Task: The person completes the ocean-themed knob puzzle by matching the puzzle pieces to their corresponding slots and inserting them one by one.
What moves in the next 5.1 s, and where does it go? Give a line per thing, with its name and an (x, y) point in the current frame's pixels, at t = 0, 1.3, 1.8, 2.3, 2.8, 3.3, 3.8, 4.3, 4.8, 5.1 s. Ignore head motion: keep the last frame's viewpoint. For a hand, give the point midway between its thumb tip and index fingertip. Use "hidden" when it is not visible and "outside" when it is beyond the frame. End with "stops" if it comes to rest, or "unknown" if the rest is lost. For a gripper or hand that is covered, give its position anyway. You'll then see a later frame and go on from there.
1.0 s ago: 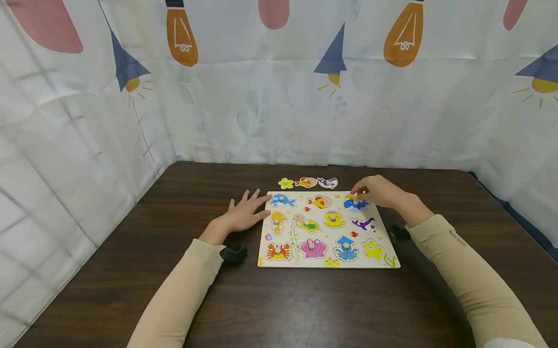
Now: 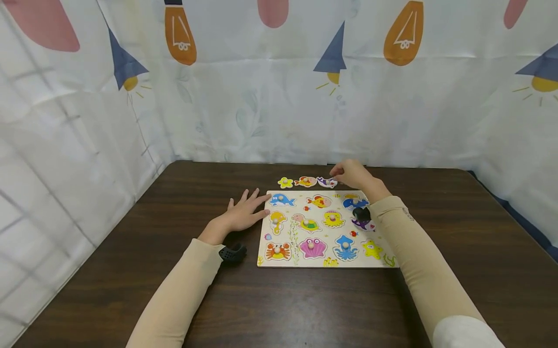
purple dolphin puzzle piece: (327, 182) (326, 181) (327, 179) (330, 183) (336, 191) (344, 202) (356, 217) (361, 224) stops
right hand: (326, 177) (320, 183) (320, 179) (324, 185) (332, 194) (342, 207) (352, 222) (360, 229) stops

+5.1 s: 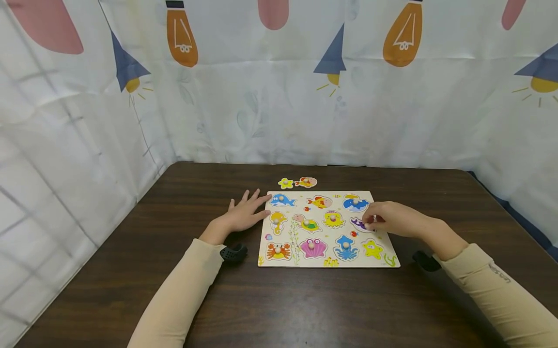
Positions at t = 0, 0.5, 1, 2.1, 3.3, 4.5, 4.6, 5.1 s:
right hand: (360, 231) (360, 230) (360, 230) (340, 176) (298, 178) stops

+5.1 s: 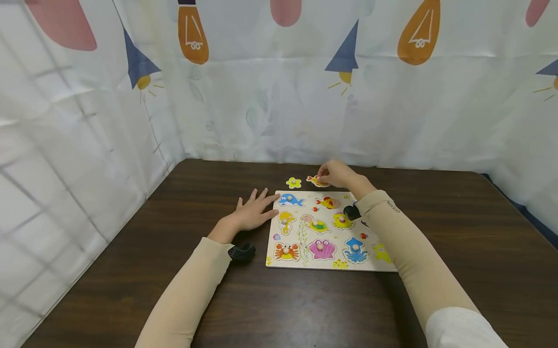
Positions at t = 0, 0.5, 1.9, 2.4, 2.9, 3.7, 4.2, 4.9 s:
orange and pink fish puzzle piece: (318, 181) (323, 188) (327, 202) stops
right hand: (310, 181) (316, 188) (320, 202) (320, 203) (319, 203) (300, 176) (285, 178) (284, 184)

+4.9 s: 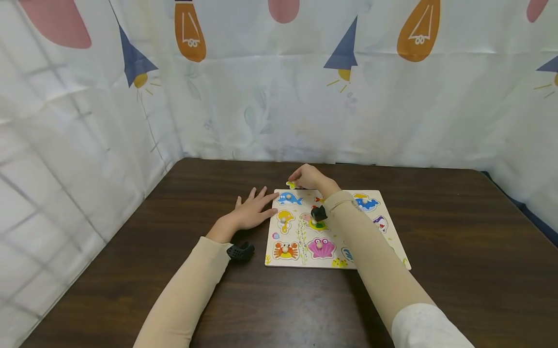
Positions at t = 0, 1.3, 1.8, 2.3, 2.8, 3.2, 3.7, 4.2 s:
yellow starfish puzzle piece: (293, 184) (304, 180) (317, 184) (336, 195) (355, 215) (373, 233) (384, 249) (385, 250)
right hand: (283, 182) (294, 179) (308, 185) (327, 196) (348, 217) (364, 236) (376, 253) (374, 255)

